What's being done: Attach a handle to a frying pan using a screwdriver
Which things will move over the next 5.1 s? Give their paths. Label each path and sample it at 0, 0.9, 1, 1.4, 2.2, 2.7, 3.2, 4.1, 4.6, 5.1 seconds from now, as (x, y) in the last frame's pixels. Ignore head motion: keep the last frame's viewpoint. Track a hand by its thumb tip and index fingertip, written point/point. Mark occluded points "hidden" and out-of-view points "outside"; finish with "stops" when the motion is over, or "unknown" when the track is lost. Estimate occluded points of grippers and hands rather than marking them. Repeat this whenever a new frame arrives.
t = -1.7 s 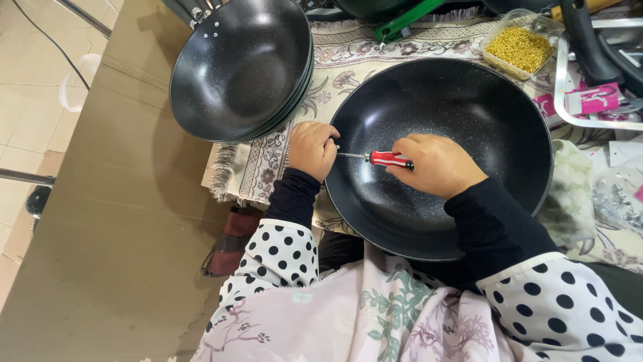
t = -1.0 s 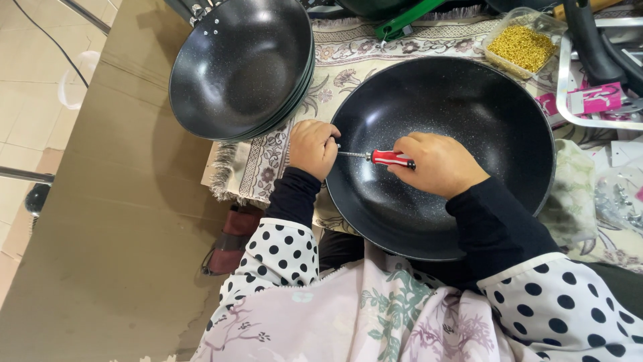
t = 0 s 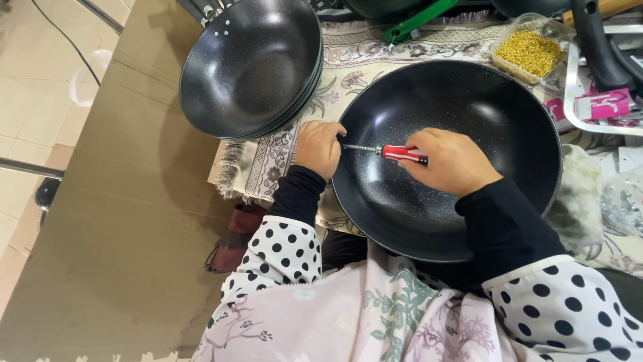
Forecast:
flag-patterned screwdriver: (397, 153) (393, 158) (393, 159) (393, 152) (459, 142) (641, 92) (610, 91) (629, 99) stops
left hand: (334, 138)/(343, 133) (334, 137)/(344, 133) (334, 137)/(343, 132) (335, 138)/(344, 133) (364, 139)/(368, 131) (551, 161)/(561, 141) (533, 212)/(539, 189) (346, 166)/(331, 144) (341, 164)/(336, 148) (369, 177)/(371, 165)
right hand: (406, 164)/(411, 147) (404, 170)/(405, 151) (407, 176)/(403, 147) (403, 161)/(406, 148) (474, 166)/(476, 140) (642, 113)/outside (616, 109)/(631, 85) (478, 135)/(483, 126) (484, 148)/(485, 139) (556, 135)/(549, 130)

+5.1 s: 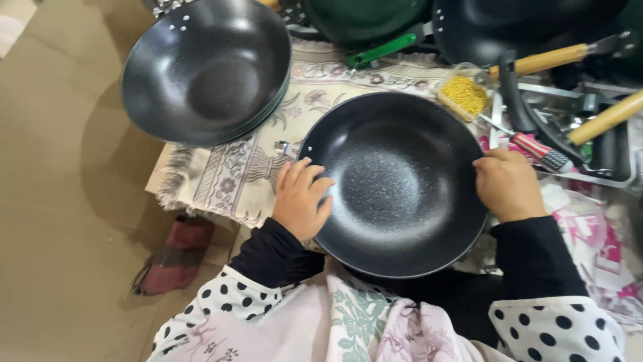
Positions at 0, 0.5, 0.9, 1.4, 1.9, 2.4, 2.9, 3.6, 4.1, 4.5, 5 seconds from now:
black speckled frying pan: (394, 184) (391, 194) (388, 194) (372, 190) (358, 184) (347, 183) (346, 184) (348, 182) (348, 180) (347, 182) (341, 182)
straight black pan handle: (610, 144) (610, 144) (610, 144) (610, 144) (610, 144) (610, 144) (603, 148) (603, 145) (602, 139) (609, 135) (625, 126)
left hand: (329, 195)/(332, 184) (338, 209)/(339, 193) (402, 317)/(416, 293) (322, 268)/(333, 248) (401, 232)/(404, 223) (465, 205)/(489, 181) (467, 201)/(490, 182) (467, 201)/(493, 183) (467, 201)/(492, 182) (467, 201)/(492, 183) (463, 192)/(486, 172)
right hand: (480, 169)/(475, 164) (466, 252)/(470, 259) (485, 235)/(459, 221) (439, 270)/(448, 274) (395, 275)/(402, 272) (564, 150)/(568, 143) (583, 172)/(577, 172) (594, 161)/(593, 152) (580, 153)/(600, 157) (600, 149)/(618, 138) (630, 123)/outside

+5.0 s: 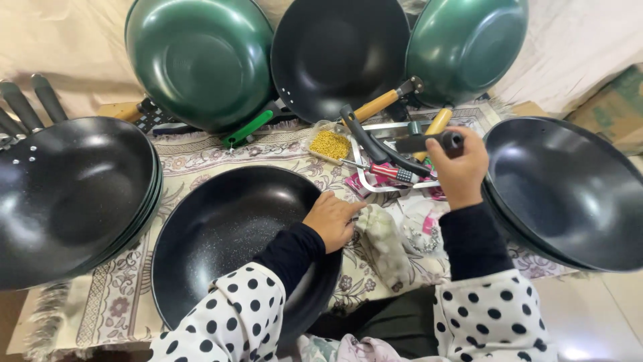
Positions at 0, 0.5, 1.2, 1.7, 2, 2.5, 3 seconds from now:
straight black pan handle: (429, 144) (405, 212) (361, 251) (357, 250) (361, 242) (386, 210) (407, 202)
left hand: (353, 226)/(364, 203) (357, 229)/(354, 215) (373, 258)/(366, 236) (358, 260)/(347, 234) (349, 251)/(338, 223) (336, 232)/(340, 218) (355, 228)/(354, 200)
right hand: (429, 142)/(448, 129) (427, 202)/(431, 188) (353, 247)/(361, 239) (348, 255)/(352, 228) (363, 254)/(357, 227) (389, 221)/(389, 198) (411, 213)/(408, 193)

